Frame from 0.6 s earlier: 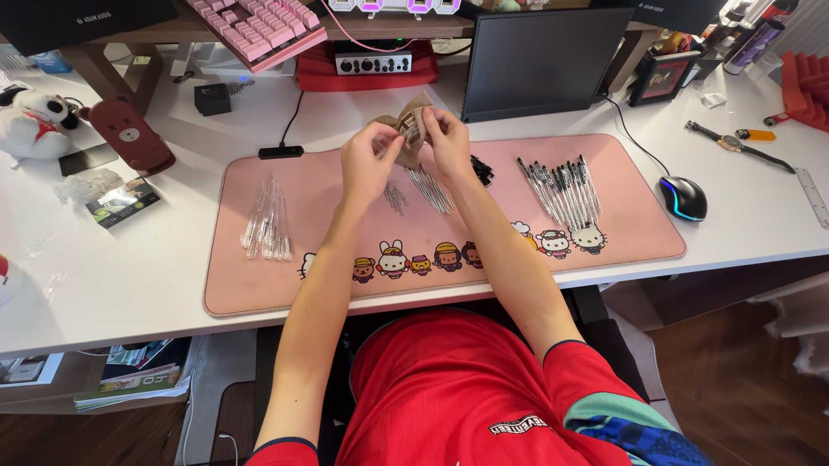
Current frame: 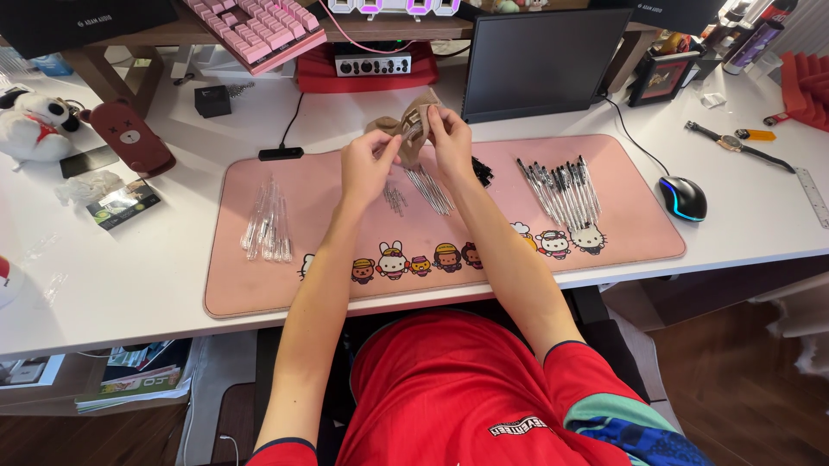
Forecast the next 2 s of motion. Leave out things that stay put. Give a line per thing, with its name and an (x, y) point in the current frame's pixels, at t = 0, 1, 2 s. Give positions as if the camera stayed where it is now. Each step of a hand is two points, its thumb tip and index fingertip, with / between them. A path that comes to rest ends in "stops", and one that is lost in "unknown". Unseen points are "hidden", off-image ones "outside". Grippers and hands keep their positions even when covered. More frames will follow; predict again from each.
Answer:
brown pouch: (411, 132) (405, 139) (383, 136)
clear plastic pen barrel: hidden (372, 128) (354, 117)
left hand: (401, 139)/(402, 148) (382, 123)/(379, 119) (356, 113)/(352, 110)
right hand: (428, 103)/(421, 116) (418, 104)/(427, 110) (403, 145)/(391, 133)

